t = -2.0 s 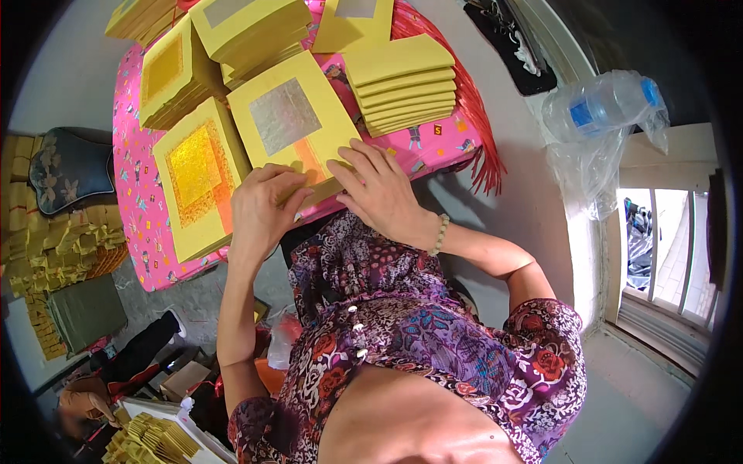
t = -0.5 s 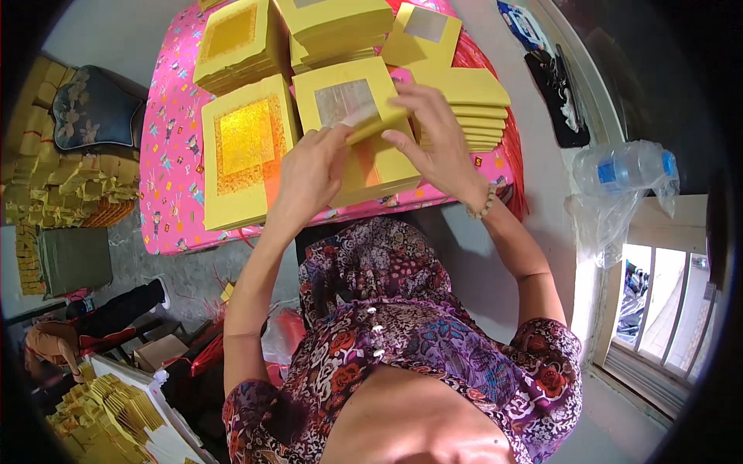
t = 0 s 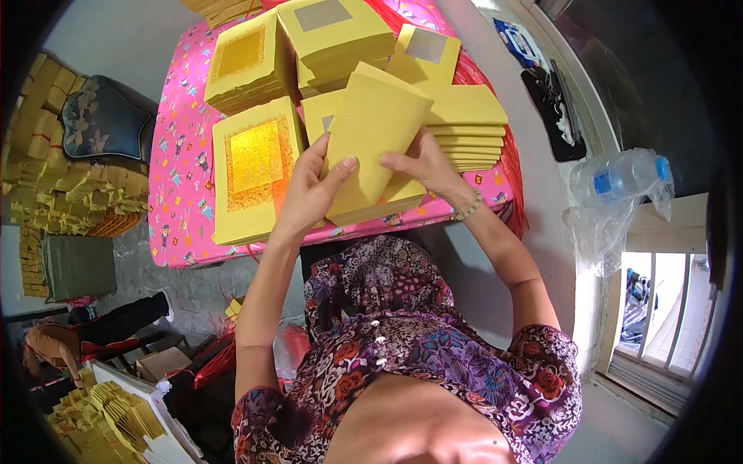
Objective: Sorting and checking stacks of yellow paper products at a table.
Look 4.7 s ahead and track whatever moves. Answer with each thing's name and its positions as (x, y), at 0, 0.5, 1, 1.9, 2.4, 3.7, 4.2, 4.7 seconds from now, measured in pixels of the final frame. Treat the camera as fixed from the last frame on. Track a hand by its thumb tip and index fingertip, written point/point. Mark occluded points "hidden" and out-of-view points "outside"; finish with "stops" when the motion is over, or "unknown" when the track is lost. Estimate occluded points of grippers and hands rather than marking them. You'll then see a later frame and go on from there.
yellow paper bundle with silver foil: (374, 133) (384, 133) (381, 133) (389, 127) (392, 133) (389, 138) (385, 123) (401, 143)
left hand: (356, 157)/(357, 135) (369, 154)/(351, 120) (369, 152)/(358, 122) (383, 129)/(373, 108) (382, 141)/(369, 111) (375, 131)/(368, 105) (368, 119)/(360, 95) (380, 133)/(378, 108)
right hand: (382, 157)/(389, 106) (386, 159)/(390, 119) (386, 156)/(385, 129) (394, 129)/(391, 115) (406, 139)/(400, 119) (414, 143)/(406, 143) (408, 159)/(402, 160) (427, 143)/(418, 146)

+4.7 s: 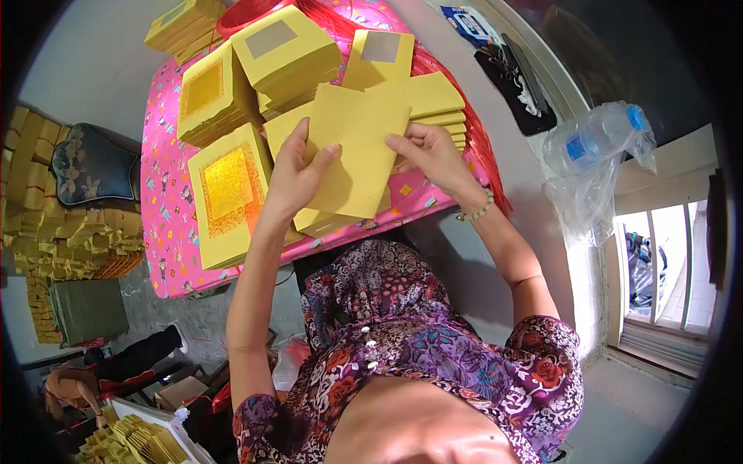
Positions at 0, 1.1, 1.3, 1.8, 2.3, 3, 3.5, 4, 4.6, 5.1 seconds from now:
yellow paper bundle with silver foil: (354, 148) (415, 106) (415, 113) (413, 118) (410, 120) (405, 102) (429, 92) stops
left hand: (336, 142)/(332, 118) (376, 100)/(366, 80) (381, 111)/(372, 91) (386, 110)/(386, 89) (398, 139)/(393, 129) (373, 111)/(381, 106) (286, 195)/(283, 182) (246, 255)/(234, 235) (247, 247)/(243, 242) (248, 244)/(242, 240)
right hand: (387, 143)/(381, 148) (443, 105)/(451, 107) (444, 117)/(458, 109) (426, 132)/(429, 112) (423, 137)/(426, 113) (423, 99)/(423, 95) (357, 132)/(354, 125) (288, 233)/(284, 216) (287, 230)/(292, 217) (283, 224)/(291, 216)

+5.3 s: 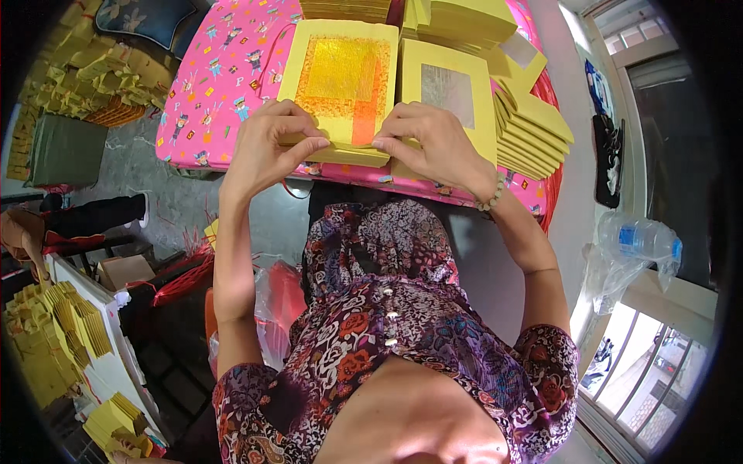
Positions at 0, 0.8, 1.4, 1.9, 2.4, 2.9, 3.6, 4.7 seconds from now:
yellow paper bundle with gold foil: (341, 81) (345, 79) (337, 64) (367, 55) (367, 57) (374, 51) (383, 99) (389, 66)
left hand: (322, 143)/(315, 137) (328, 145)/(319, 129) (306, 81)/(311, 70) (344, 85)/(337, 64) (350, 60)/(339, 36) (369, 72)/(349, 42) (363, 97)/(353, 72) (378, 73)/(364, 38)
right hand: (382, 144)/(389, 141) (386, 138)/(392, 135) (380, 95)/(404, 49) (371, 100)/(376, 51) (375, 92)/(390, 32) (400, 82)/(411, 48) (418, 110)/(426, 78) (436, 69)/(424, 66)

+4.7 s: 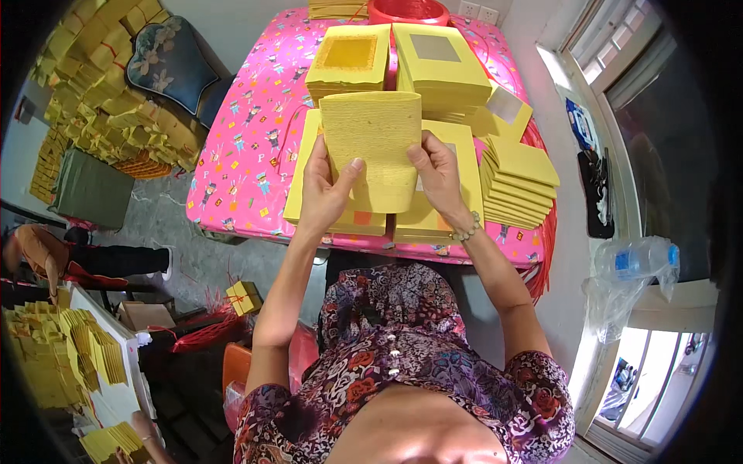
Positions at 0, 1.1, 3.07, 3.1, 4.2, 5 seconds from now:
yellow paper bundle with gold foil: (373, 148) (381, 159) (385, 174) (384, 175) (344, 153) (240, 179)
left hand: (361, 157)/(349, 128) (370, 150)/(364, 126) (372, 165)/(366, 143) (372, 166)/(367, 144) (329, 142)/(327, 127) (229, 176)/(229, 170)
right hand: (407, 148)/(400, 145) (412, 127)/(402, 120) (418, 131)/(408, 124) (419, 131)/(409, 125) (381, 176)/(400, 191) (402, 200)/(400, 191)

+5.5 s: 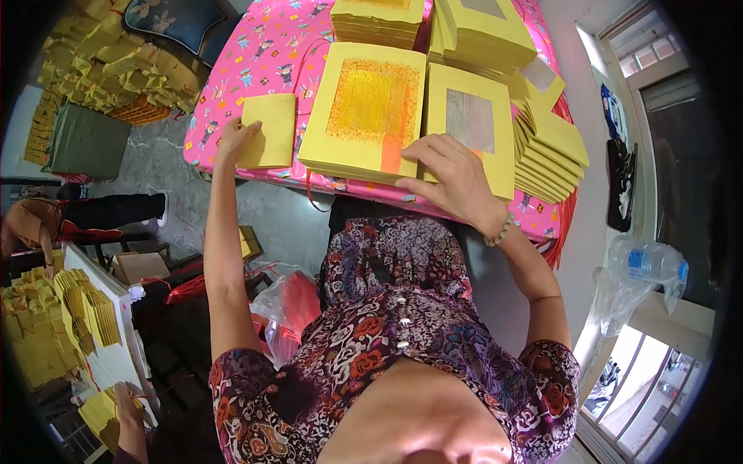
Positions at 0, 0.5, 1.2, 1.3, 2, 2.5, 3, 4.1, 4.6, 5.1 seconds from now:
yellow paper bundle with gold foil: (367, 108) (369, 107) (371, 105) (371, 105) (374, 91) (372, 92) (393, 95) (408, 96) (403, 90) (402, 90)
left hand: (256, 125)/(250, 123) (272, 106)/(264, 91) (351, 167)/(346, 155) (350, 167)/(346, 155) (344, 137)/(350, 119) (349, 120)/(352, 95) (360, 110)/(354, 91) (389, 106)/(378, 74) (393, 87)/(391, 67) (394, 85)/(394, 71)
right hand: (405, 181)/(412, 157) (407, 165)/(414, 164) (402, 161)/(408, 162) (402, 161)/(408, 163) (408, 133)/(415, 116) (398, 129)/(411, 71) (400, 134)/(406, 83) (422, 107)/(417, 83) (418, 81)/(408, 71) (418, 79)/(409, 70)

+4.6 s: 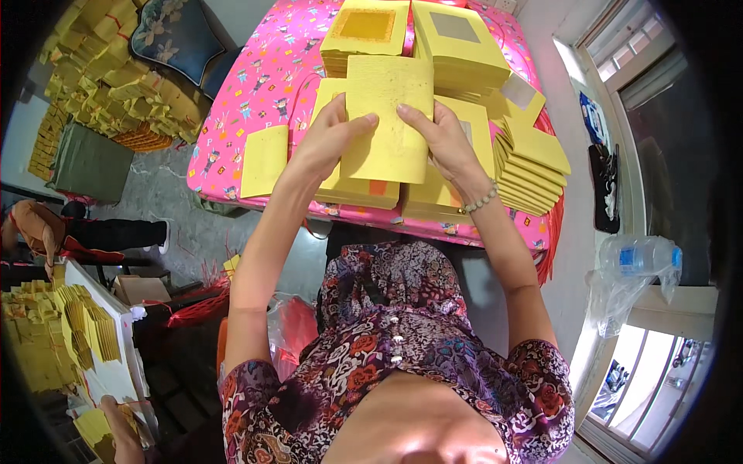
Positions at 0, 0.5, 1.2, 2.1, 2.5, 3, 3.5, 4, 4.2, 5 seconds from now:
yellow paper bundle with gold foil: (265, 161) (265, 161) (265, 161) (265, 161) (265, 161) (265, 161) (265, 161) (265, 161) (265, 161) (253, 176)
yellow paper bundle with gold foil: (388, 118) (387, 119) (391, 127) (370, 144) (368, 143) (346, 131) (272, 119) (217, 182) (222, 213) (241, 229)
left hand: (377, 116)/(376, 98) (379, 114)/(380, 101) (378, 122)/(370, 91) (359, 134)/(354, 108) (357, 131)/(353, 106) (330, 121)/(324, 96) (252, 117)/(248, 101) (205, 186)/(204, 174) (210, 215)/(210, 204) (226, 230)/(226, 222)
right hand: (400, 109)/(392, 100) (400, 107)/(393, 99) (411, 122)/(400, 107) (412, 113)/(404, 125) (396, 147)/(400, 160) (380, 159)/(389, 168) (322, 145)/(336, 160) (277, 170)/(274, 159) (278, 236)/(260, 208) (286, 210)/(268, 192)

